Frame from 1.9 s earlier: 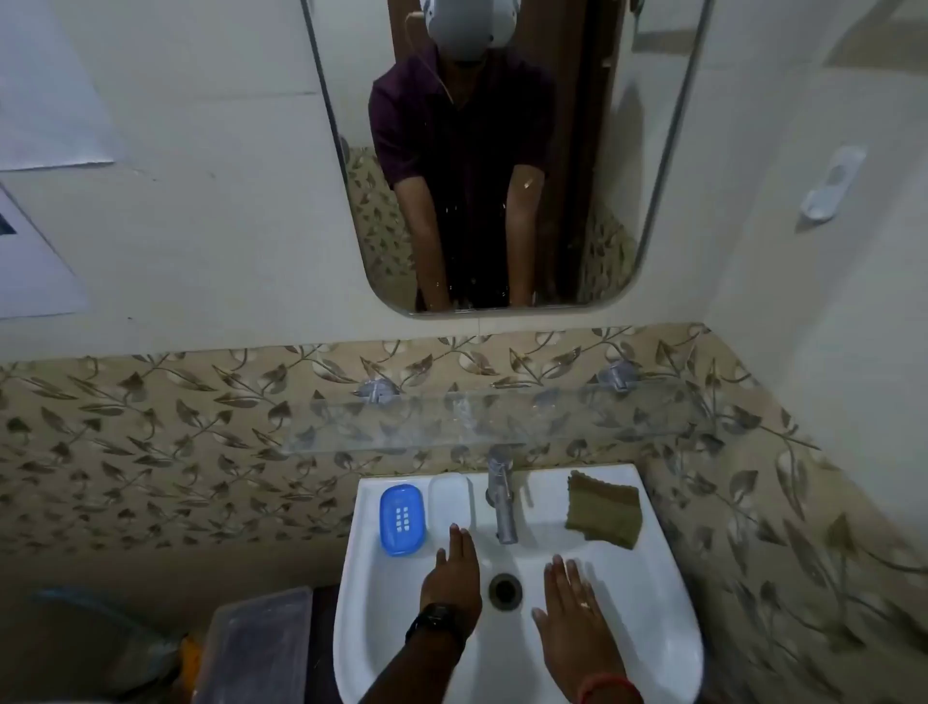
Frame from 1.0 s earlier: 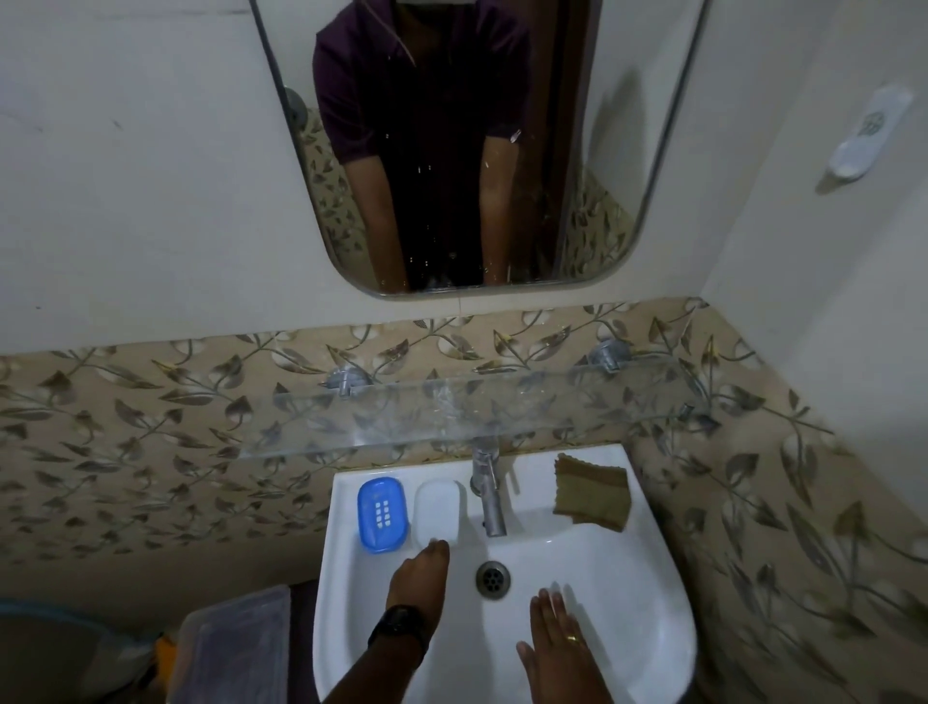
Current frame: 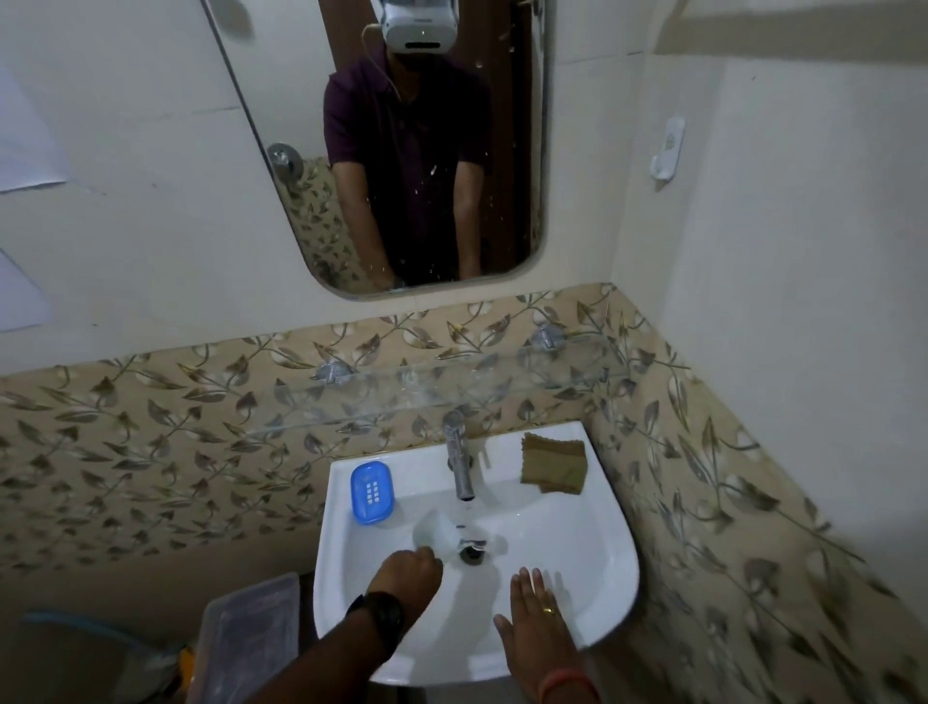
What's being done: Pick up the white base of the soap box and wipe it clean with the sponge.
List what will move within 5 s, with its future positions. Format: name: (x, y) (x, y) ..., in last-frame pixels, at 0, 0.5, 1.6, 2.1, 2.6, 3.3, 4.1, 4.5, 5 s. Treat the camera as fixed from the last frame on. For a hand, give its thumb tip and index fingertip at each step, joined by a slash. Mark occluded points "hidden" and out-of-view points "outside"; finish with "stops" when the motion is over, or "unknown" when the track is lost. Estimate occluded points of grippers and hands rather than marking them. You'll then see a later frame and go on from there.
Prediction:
white soap box base: (439, 536) (406, 536) (412, 541) (424, 534) (439, 540) (456, 507) (458, 503) (444, 495) (438, 495)
olive green sponge cloth: (554, 463) (554, 463) (545, 457) (546, 465) (533, 532) (446, 534) (455, 536) (449, 537) (450, 525)
left hand: (400, 619)/(409, 602) (423, 571)/(413, 557) (438, 546)/(414, 541) (451, 552)/(413, 522) (449, 504)/(464, 502) (432, 478)/(476, 486) (431, 471)/(483, 493) (416, 461)/(467, 479) (413, 460)/(459, 476)
right hand: (500, 589)/(518, 613) (502, 591)/(523, 557) (535, 475)/(548, 432) (552, 461)/(543, 447) (523, 505)/(515, 503) (448, 526)/(430, 498) (448, 534)/(437, 532) (441, 534)/(431, 542) (443, 526)/(436, 531)

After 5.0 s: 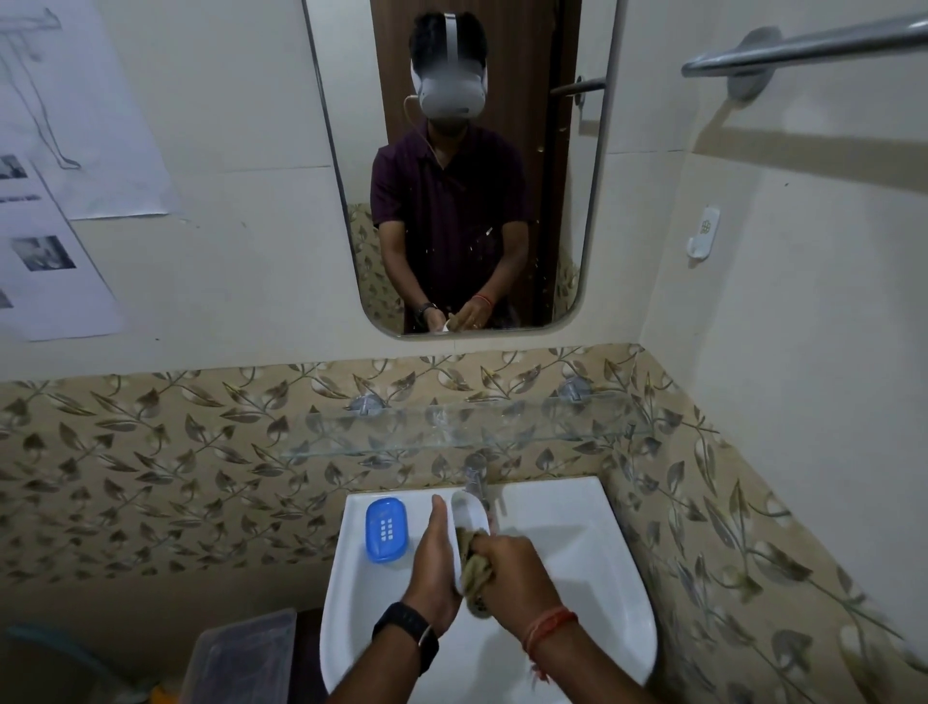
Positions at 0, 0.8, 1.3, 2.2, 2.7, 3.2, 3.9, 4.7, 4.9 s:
white soap box base: (467, 534) (459, 534) (456, 540) (460, 550) (451, 559) (437, 544) (438, 550) (450, 541) (462, 544)
olive green sponge cloth: (474, 568) (465, 580) (466, 589) (467, 593) (505, 516) (468, 575) (450, 513) (476, 554) (479, 507)
left hand: (445, 496)/(488, 517) (432, 496)/(475, 513) (428, 505)/(475, 519) (439, 509)/(467, 505) (463, 510)/(461, 506) (418, 486)/(425, 494) (419, 484)/(439, 497) (435, 478)/(449, 493) (448, 478)/(468, 491)
right hand: (473, 566)/(466, 570) (466, 579)/(460, 592) (472, 584)/(454, 593) (464, 598)/(458, 606) (501, 531)/(487, 497) (452, 576)/(446, 544) (464, 525)/(438, 517) (479, 558)/(456, 521) (487, 519)/(464, 513)

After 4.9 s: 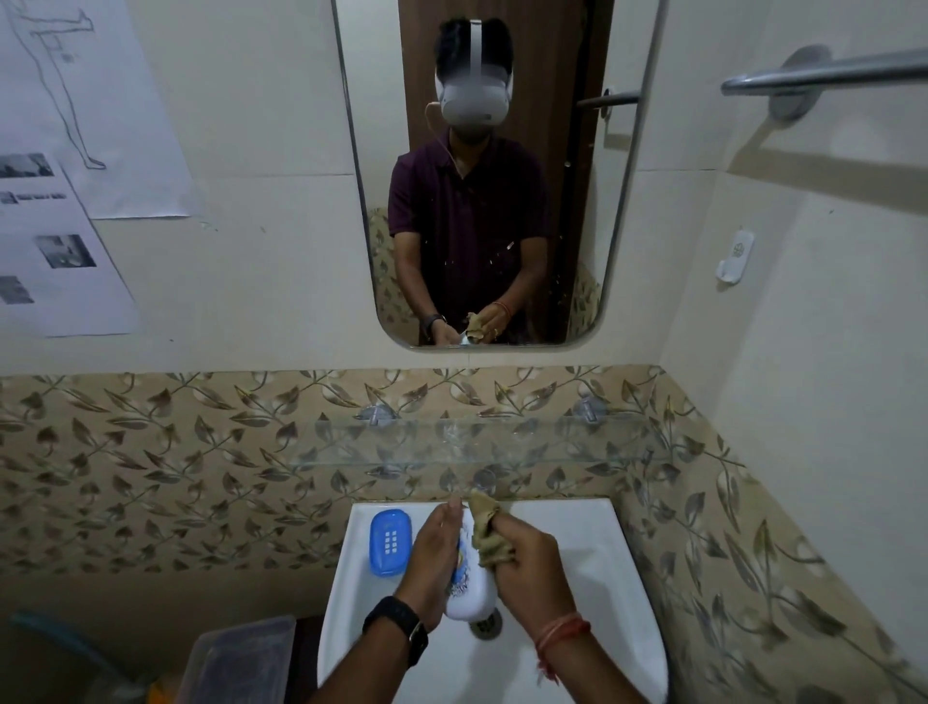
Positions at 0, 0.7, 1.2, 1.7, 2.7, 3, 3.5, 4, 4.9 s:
white soap box base: (468, 568) (449, 539) (447, 540) (459, 543) (483, 505) (483, 506) (469, 510) (487, 518) (500, 513)
olive green sponge cloth: (489, 531) (477, 601) (471, 608) (485, 590) (533, 526) (522, 577) (513, 586) (530, 566) (521, 576)
left hand: (457, 498)/(476, 511) (429, 480)/(438, 486) (429, 480)/(440, 482) (439, 487)/(455, 498) (442, 498)/(462, 491) (437, 497)/(459, 491) (428, 496)/(450, 489) (457, 506)/(477, 502) (485, 518)/(501, 511)
right hand: (496, 544)/(473, 537) (475, 605)/(465, 558) (453, 582)/(447, 591) (483, 591)/(470, 541) (536, 537)/(523, 496) (519, 567)/(519, 529) (512, 570)/(493, 554) (530, 538)/(521, 521) (506, 559)/(514, 535)

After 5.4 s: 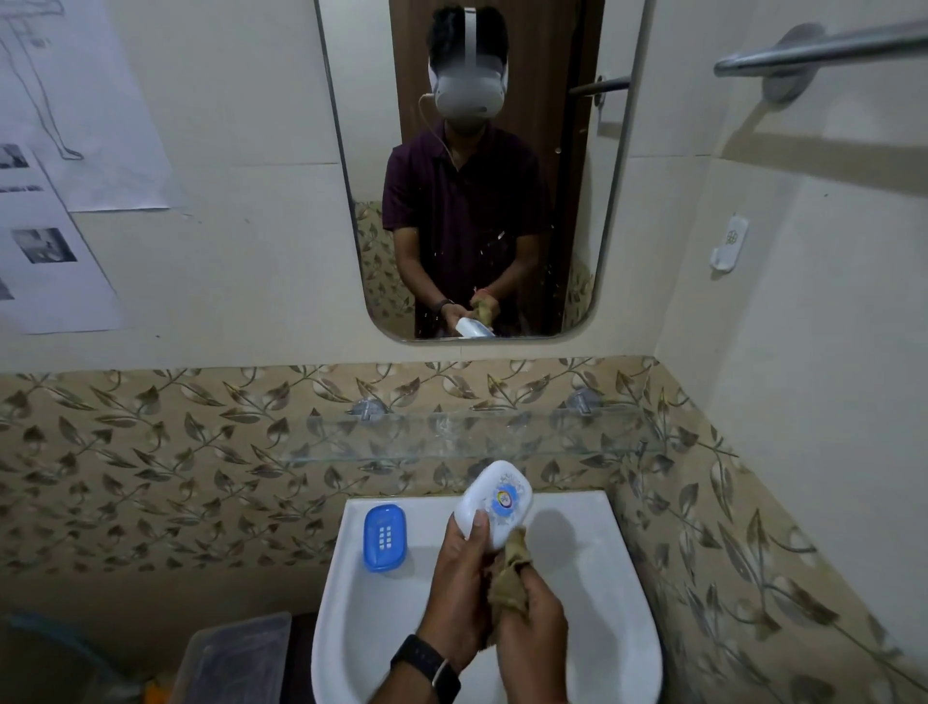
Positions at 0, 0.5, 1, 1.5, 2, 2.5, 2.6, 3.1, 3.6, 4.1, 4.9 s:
white soap box base: (494, 504) (488, 516) (499, 521) (506, 531) (502, 539) (511, 521) (512, 518) (503, 533) (501, 528) (508, 555) (512, 542)
olive green sponge cloth: (509, 575) (518, 575) (525, 528) (548, 530) (521, 529) (510, 547) (506, 554) (523, 531) (539, 518) (521, 528) (555, 551)
left hand: (489, 516)/(499, 502) (481, 529)/(494, 523) (496, 537)/(513, 525) (486, 519)/(497, 504) (493, 532)/(504, 514) unknown
right hand: (500, 554)/(494, 544) (508, 552)/(508, 535) (526, 538)/(508, 505) (562, 539)/(548, 488) (540, 541)/(517, 492) (517, 564)/(497, 519) (512, 574)/(489, 533) (540, 548)/(512, 504) (552, 528)/(536, 484) (534, 536)/(495, 504) (550, 522)/(538, 505)

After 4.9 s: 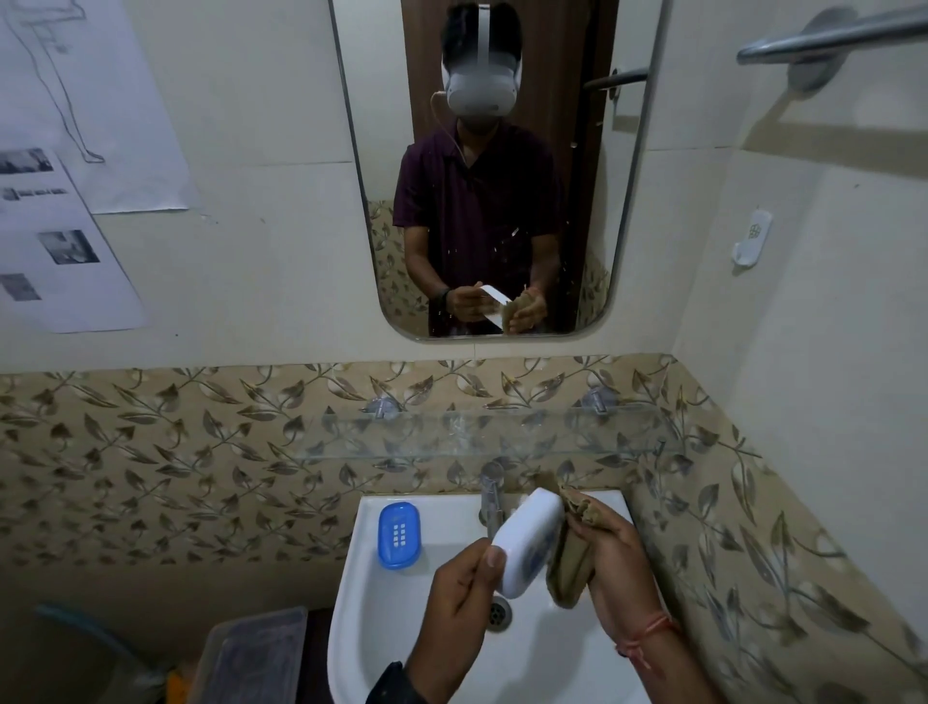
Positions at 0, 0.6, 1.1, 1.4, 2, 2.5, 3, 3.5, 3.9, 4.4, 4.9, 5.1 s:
white soap box base: (528, 541) (504, 513) (497, 492) (506, 502) (502, 533) (488, 550) (474, 532) (469, 534) (463, 516) (477, 532) (477, 534) (460, 528)
olive green sponge cloth: (571, 552) (553, 549) (496, 555) (532, 543) (560, 555) (550, 562) (488, 603) (481, 551) (476, 596) (486, 535) (490, 531) (508, 533)
left hand: (496, 545)/(497, 578) (495, 536)/(508, 545) (486, 546)/(502, 518) (492, 529)/(511, 529) (468, 542)/(490, 535) (444, 550)/(460, 519) (460, 514)/(474, 491) (450, 502)/(478, 501) (441, 501)/(478, 512) (461, 501)/(487, 500) (463, 502)/(497, 508) (437, 498)/(475, 497)
right hand: (566, 522)/(553, 505) (547, 533)/(538, 518) (498, 555)/(490, 519) (540, 555)/(530, 505) (553, 521)/(539, 518) (531, 531)/(523, 529) (495, 603)/(472, 604) (473, 533)/(458, 516) (473, 577)/(450, 580) (484, 525)/(476, 520) (495, 533)/(486, 550) (502, 504)/(504, 511)

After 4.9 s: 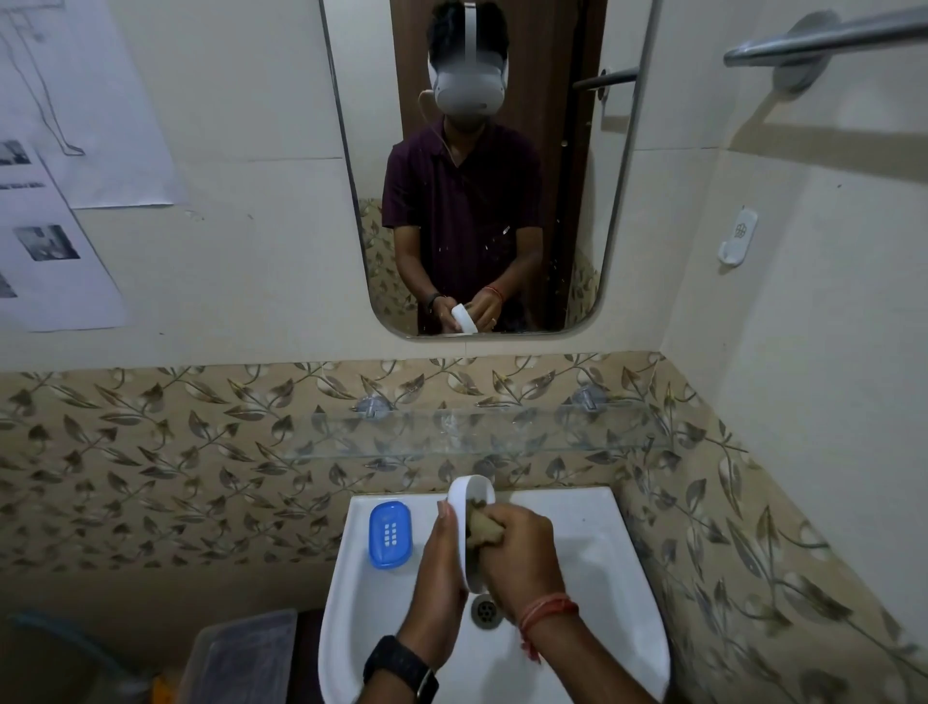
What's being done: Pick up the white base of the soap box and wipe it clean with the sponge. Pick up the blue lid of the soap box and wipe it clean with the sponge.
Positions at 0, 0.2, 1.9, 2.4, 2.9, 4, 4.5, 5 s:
white soap box base: (470, 531) (453, 526) hidden hidden hidden (442, 511) (442, 511) hidden
blue perforated soap box lid: (390, 534) (390, 534) (390, 534) (390, 534) (390, 534) hidden (425, 584) (437, 560)
olive green sponge cloth: (483, 528) (501, 530) hidden hidden hidden hidden (473, 563) (461, 523)
left hand: (456, 500)/(490, 506) (429, 496)/(468, 495) unknown
right hand: (488, 530)/(479, 547) (495, 501)/(497, 508) unknown

